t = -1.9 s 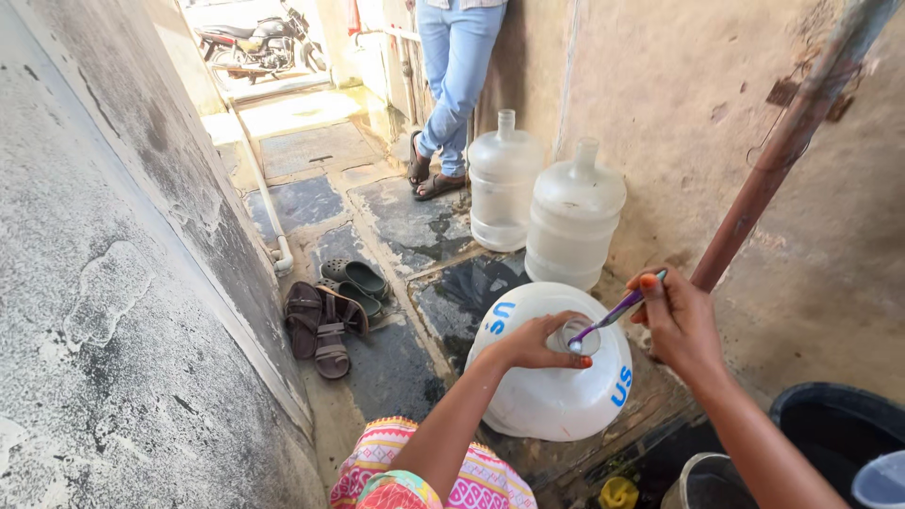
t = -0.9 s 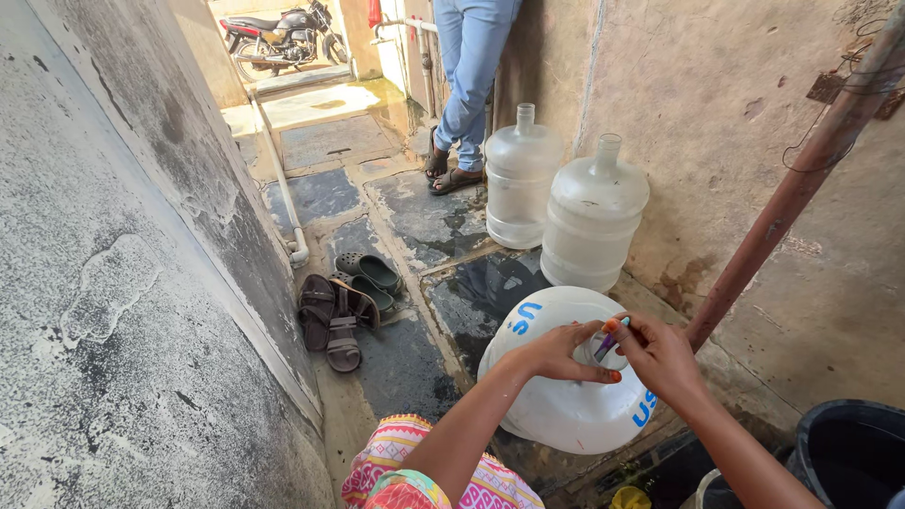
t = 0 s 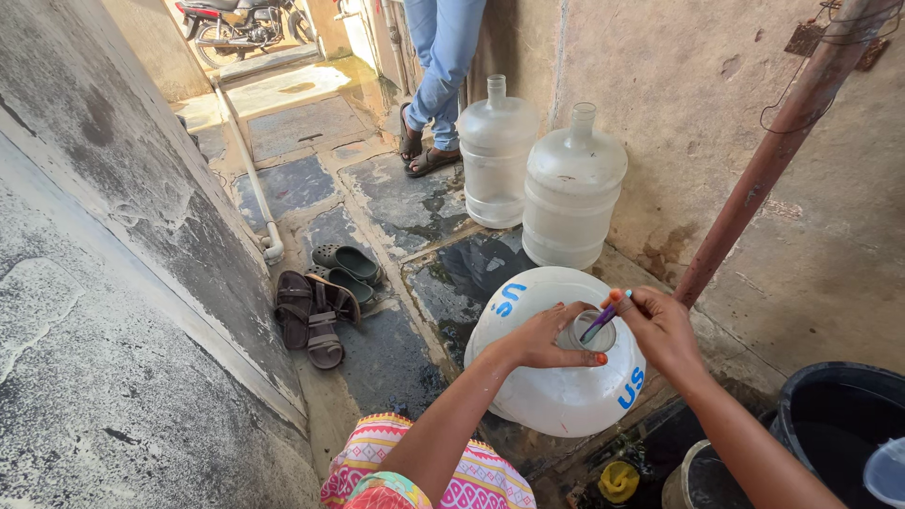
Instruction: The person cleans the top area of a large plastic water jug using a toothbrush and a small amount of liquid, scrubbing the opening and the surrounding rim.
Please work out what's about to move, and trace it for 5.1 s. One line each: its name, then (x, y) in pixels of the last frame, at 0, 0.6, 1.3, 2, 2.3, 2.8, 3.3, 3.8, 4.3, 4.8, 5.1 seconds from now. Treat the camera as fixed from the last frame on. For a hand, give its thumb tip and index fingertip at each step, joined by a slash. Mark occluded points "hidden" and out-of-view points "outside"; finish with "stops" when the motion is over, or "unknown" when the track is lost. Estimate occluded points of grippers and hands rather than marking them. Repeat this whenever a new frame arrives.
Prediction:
purple toothbrush: (604, 318) (592, 326) (619, 311) (615, 321) (615, 317) (588, 328) (589, 325) (586, 331) (623, 305) (588, 326) (595, 319)
left hand: (601, 366)/(593, 315) (597, 363)/(590, 316) (600, 362)/(594, 316) (607, 359)/(602, 317) (606, 357)/(600, 315) (597, 357)/(588, 320) (592, 355)/(571, 293) (585, 366)/(582, 311) stops
right hand: (615, 294)/(611, 307) (600, 312)/(598, 313) (648, 285)/(639, 303) (634, 302)/(627, 304) (639, 295)/(631, 295) (592, 311)/(592, 311) (597, 315)/(594, 316) (592, 318)/(590, 318) (655, 270)/(640, 283) (596, 308)/(594, 310) (611, 297)/(605, 304)

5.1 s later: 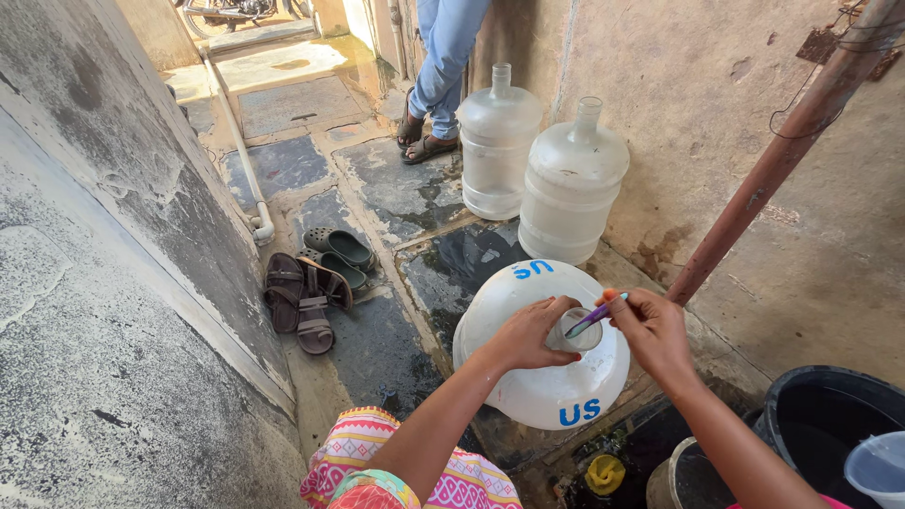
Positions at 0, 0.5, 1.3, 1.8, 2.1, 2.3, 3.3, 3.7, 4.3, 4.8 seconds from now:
purple toothbrush: (594, 317) (593, 319) (600, 314) (632, 310) (595, 319) (591, 320) (599, 327) (577, 329) (598, 314) (597, 313)
right hand: (611, 295)/(604, 302) (609, 301)/(603, 305) (619, 294)/(610, 303) (677, 283)/(661, 289) (608, 298)/(603, 302) (597, 302)/(594, 303) (600, 315)/(596, 308) (581, 335)/(578, 325) (609, 290)/(601, 296) (616, 297)/(605, 299)

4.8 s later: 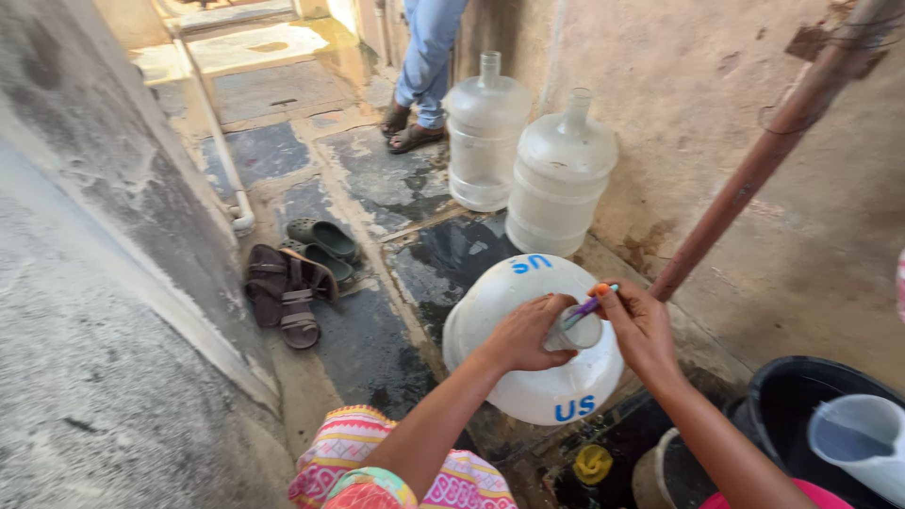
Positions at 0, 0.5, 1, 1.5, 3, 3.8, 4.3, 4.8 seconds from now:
purple toothbrush: (588, 307) (590, 319) (589, 306) (589, 311) (583, 314) (581, 316) (575, 316) (568, 318)
left hand: (576, 355)/(576, 304) (572, 356)/(572, 306) (552, 366)/(571, 292) (553, 371)/(572, 289) (558, 375)/(570, 291) (568, 362)/(549, 276) (576, 352)/(562, 300) (561, 360)/(564, 302)
right hand: (607, 291)/(597, 292) (597, 297)/(595, 305) (600, 287)/(595, 293) (602, 287)/(597, 293) (594, 290)/(588, 300) (590, 294)/(586, 305) (583, 297)/(579, 303) (577, 303)/(571, 304)

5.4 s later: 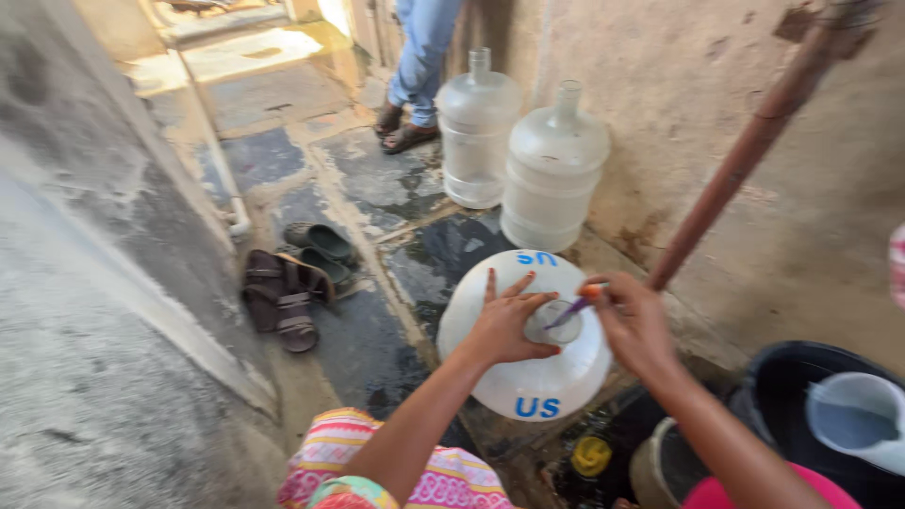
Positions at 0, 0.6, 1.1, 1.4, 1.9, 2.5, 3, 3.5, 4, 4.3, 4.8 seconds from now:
purple toothbrush: (573, 308) (553, 302) (602, 299) (571, 302) (559, 307) (556, 304) (549, 307) (577, 313) (568, 302) (572, 308) (594, 306)
large water jug with blue US lettering: (526, 336) (506, 330) (535, 339) (521, 334) stops
left hand: (556, 357)/(556, 298) (533, 349)/(533, 291) (565, 358)/(561, 299) (553, 355)/(553, 297) (562, 357)/(550, 296) (560, 342)/(548, 290) (555, 334)/(543, 289) (553, 333)/(541, 286) (558, 334)/(545, 287) (558, 339)/(546, 291) (557, 347)/(550, 292)
right hand: (599, 292)/(591, 291) (571, 290)/(564, 286) (643, 267)/(627, 266) (592, 281)/(583, 282) (573, 289)/(570, 281) (562, 286)/(559, 282) (562, 298)/(559, 293) (599, 303)/(595, 298) (585, 279)/(580, 285) (593, 289)/(587, 296) (621, 275)/(614, 285)

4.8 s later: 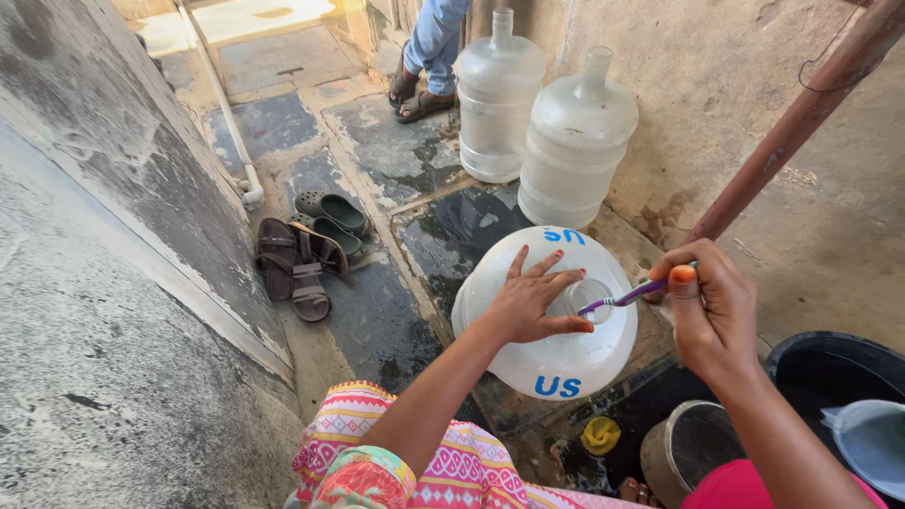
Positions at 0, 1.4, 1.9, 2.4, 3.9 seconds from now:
purple toothbrush: (635, 293) (597, 300) (631, 301) (616, 297) (593, 291)
right hand: (668, 262)/(657, 273) (607, 284)/(604, 287) (660, 283)/(650, 287) (632, 273)/(629, 281) (613, 277)/(600, 274)

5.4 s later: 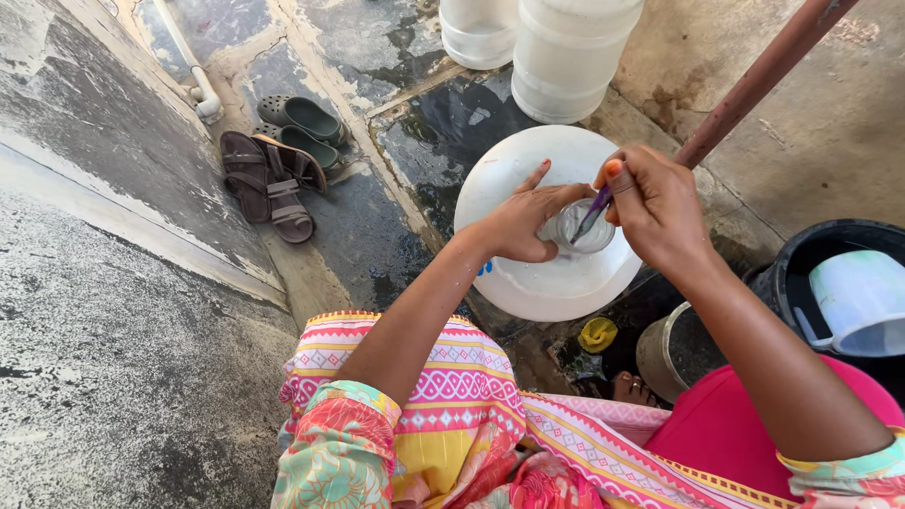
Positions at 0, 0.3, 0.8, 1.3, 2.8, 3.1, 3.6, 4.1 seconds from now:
left hand: (547, 254)/(592, 192) (542, 248)/(584, 182) (542, 247)/(590, 191) (561, 251)/(586, 192) (549, 246)/(575, 179) (552, 249)/(580, 180) (550, 254)/(582, 190) (551, 253)/(583, 189)
right hand: (610, 164)/(608, 187) (631, 156)/(615, 177) (648, 161)/(633, 172) (640, 182)/(627, 183) (598, 189)/(594, 185) (592, 191)/(583, 195) (586, 192)/(580, 202) (599, 184)/(587, 200)

